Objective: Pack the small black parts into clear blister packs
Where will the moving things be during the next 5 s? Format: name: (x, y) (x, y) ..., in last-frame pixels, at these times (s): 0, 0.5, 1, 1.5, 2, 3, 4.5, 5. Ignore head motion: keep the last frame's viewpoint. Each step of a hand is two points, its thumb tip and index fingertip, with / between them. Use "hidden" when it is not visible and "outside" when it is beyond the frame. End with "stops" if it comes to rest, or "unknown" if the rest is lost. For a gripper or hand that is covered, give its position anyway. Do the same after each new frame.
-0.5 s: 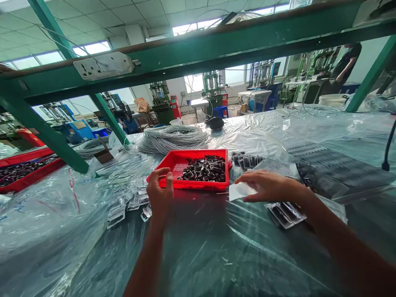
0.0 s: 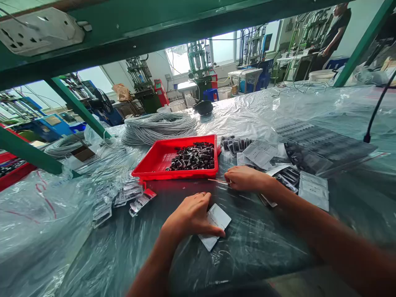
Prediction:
clear blister pack with white backing: (215, 226) (220, 199) (221, 200) (217, 203) (217, 203) (217, 203) (221, 200) (219, 202)
thin stick tool: (223, 182) (227, 164) (220, 170) (233, 161) (231, 162) (230, 166) (227, 173) (219, 179)
left hand: (223, 235)/(210, 212) (226, 208)/(218, 195) (226, 207)/(218, 192) (188, 187)/(186, 186) (186, 191)/(186, 187) (186, 173)/(186, 165) (221, 217)/(213, 196) (223, 213)/(218, 197)
right hand: (233, 183)/(235, 185) (219, 158)/(226, 175) (209, 170)/(224, 184) (224, 155)/(238, 167) (222, 156)/(235, 170) (217, 160)/(230, 176) (219, 160)/(230, 181) (210, 173)/(218, 190)

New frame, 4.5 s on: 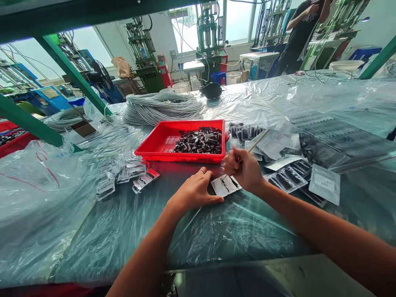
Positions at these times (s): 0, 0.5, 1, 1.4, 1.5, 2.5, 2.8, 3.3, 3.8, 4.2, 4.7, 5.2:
clear blister pack with white backing: (225, 185) (222, 187) (230, 183) (224, 180) (220, 167) (214, 163) (216, 164) (218, 166) (215, 172) (210, 159) (208, 159) (202, 160)
thin stick tool: (246, 153) (233, 160) (234, 148) (222, 187) stops
left hand: (224, 201)/(216, 180) (225, 198)/(221, 183) (223, 197)/(223, 178) (216, 175)/(219, 165) (214, 166)/(217, 164) (217, 167)/(215, 163) (217, 168)/(214, 162) (216, 169)/(215, 166) (211, 163)/(211, 160) (212, 161)/(212, 159) (215, 164)/(211, 158) (212, 163)/(208, 156)
right hand: (230, 143)/(238, 166) (218, 156)/(225, 174) (224, 152)/(232, 156) (231, 159)/(225, 163) (222, 162)/(218, 162) (213, 167)/(217, 169) (219, 168)/(223, 174) (217, 171)/(222, 176) (221, 144)/(219, 134) (213, 170)/(207, 156) (212, 167)/(208, 155) (208, 171)/(205, 153)

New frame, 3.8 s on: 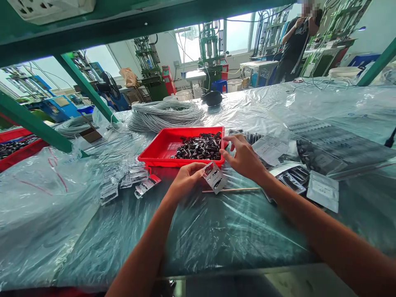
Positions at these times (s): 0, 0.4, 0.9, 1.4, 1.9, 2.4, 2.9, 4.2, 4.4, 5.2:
clear blister pack with white backing: (214, 177) (209, 165) (208, 165) (203, 166) (204, 167) (197, 162) (200, 161) (151, 150) hidden hidden
thin stick tool: (232, 191) (232, 191) (232, 191) (232, 191) (232, 191) (232, 191) (232, 191) (223, 189) (227, 176) (241, 152)
left hand: (210, 169)/(211, 166) (212, 167)/(212, 165) (215, 170)/(211, 164) (212, 169)/(208, 162) (212, 173)/(206, 165) (196, 165)/(195, 161) (208, 165)/(201, 156) (160, 150)/(153, 150) unknown
right hand: (220, 150)/(219, 141) (213, 175)/(207, 162) (212, 173)/(208, 161) (208, 176)/(205, 159) (213, 173)/(206, 166) (213, 151)/(213, 137) (213, 167)/(206, 154) (228, 189)/(224, 192) (232, 175)/(230, 178) (230, 157)/(235, 164)

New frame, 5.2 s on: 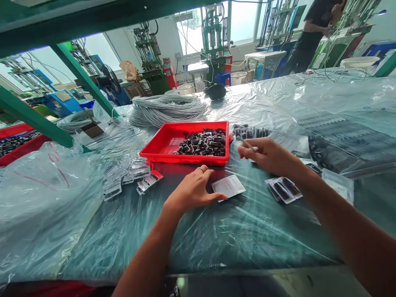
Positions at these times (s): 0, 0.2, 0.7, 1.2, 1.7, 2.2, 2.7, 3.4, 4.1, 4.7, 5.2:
clear blister pack with white backing: (228, 187) (232, 186) (232, 186) (230, 186) (229, 188) (228, 192) (233, 194) (231, 190) (231, 191) (233, 172) (221, 161)
thin stick tool: (251, 148) (252, 153) (246, 155) (247, 156) (246, 160) (237, 166) (231, 169) (240, 167) (236, 168) (250, 143) (246, 151)
left hand: (227, 195)/(218, 176) (237, 200)/(229, 179) (236, 198)/(228, 181) (237, 196)/(227, 177) (233, 198)/(226, 183) (235, 198)/(228, 184) (238, 199)/(232, 190) (236, 199)/(230, 186) (236, 198)/(230, 185) (230, 186)/(226, 163) (215, 163)/(214, 159)
right hand: (236, 153)/(241, 161) (242, 135)/(251, 162) (232, 147)/(244, 166) (228, 154)/(247, 167) (230, 150)/(240, 173) (219, 162)/(234, 176) (217, 174)/(238, 180) (222, 160)/(234, 180) (219, 162)/(231, 177) (245, 144)/(245, 141) (214, 170)/(211, 158)

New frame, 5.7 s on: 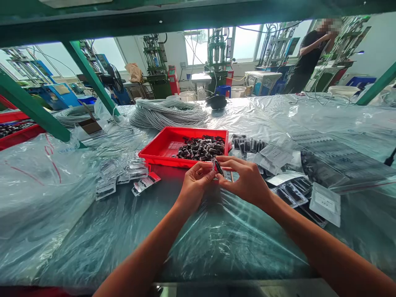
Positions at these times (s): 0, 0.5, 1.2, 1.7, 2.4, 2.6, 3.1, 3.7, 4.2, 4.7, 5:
clear blister pack with white backing: (222, 170) (218, 169) (210, 167) (214, 168) (205, 162) (205, 165) (159, 147) hidden hidden hidden hidden
clear blister pack with white backing: hidden hidden hidden hidden hidden hidden hidden hidden (267, 156) (223, 197) (227, 196)
thin stick tool: (239, 168) (232, 179) (232, 179) (232, 179) (232, 179) (232, 179) (232, 179) (241, 167) (275, 144) (232, 166) (248, 152)
left hand: (218, 171)/(214, 169) (211, 166)/(211, 163) (214, 169)/(213, 165) (214, 168)/(214, 168) (214, 168)/(213, 164) (214, 171)/(212, 167) (169, 149)/(161, 145) (137, 155)/(123, 143) (155, 152)/(151, 142) (216, 188)/(218, 179) (229, 211)/(228, 187)
right hand: (219, 174)/(215, 167) (223, 156)/(222, 138) (211, 179)/(209, 161) (233, 148)/(228, 136) (214, 176)/(214, 160) (211, 177)/(213, 162) (227, 152)/(222, 138) (244, 174)/(245, 176) (268, 159)/(276, 154) (230, 172)/(229, 171) (234, 158)/(225, 165)

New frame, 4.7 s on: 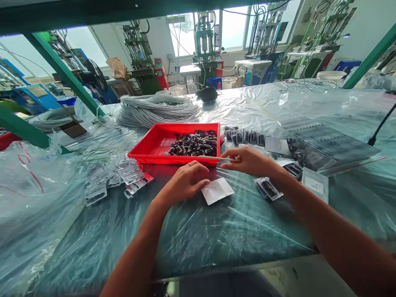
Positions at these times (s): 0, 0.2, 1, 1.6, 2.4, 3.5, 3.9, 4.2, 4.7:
clear blister pack with white backing: (217, 191) (221, 190) (222, 186) (220, 189) (220, 187) (219, 187) (221, 178) (220, 166) (203, 157)
thin stick tool: (224, 159) (238, 144) (234, 153) (224, 161) (228, 157) (229, 161) (241, 141) (241, 164) hidden
left hand: (209, 183)/(211, 174) (224, 204)/(223, 181) (223, 198)/(218, 184) (225, 197)/(221, 183) (227, 194)/(218, 181) (225, 195)/(219, 186) (223, 192)/(220, 170) (218, 173)/(216, 163) (203, 164)/(202, 156)
right hand: (222, 166)/(222, 165) (225, 152)/(217, 159) (221, 145)/(232, 167) (211, 165)/(228, 179) (213, 157)/(221, 175) (212, 160)/(219, 179) (231, 148)/(233, 150) (235, 148)/(232, 146) (200, 168)/(204, 163)

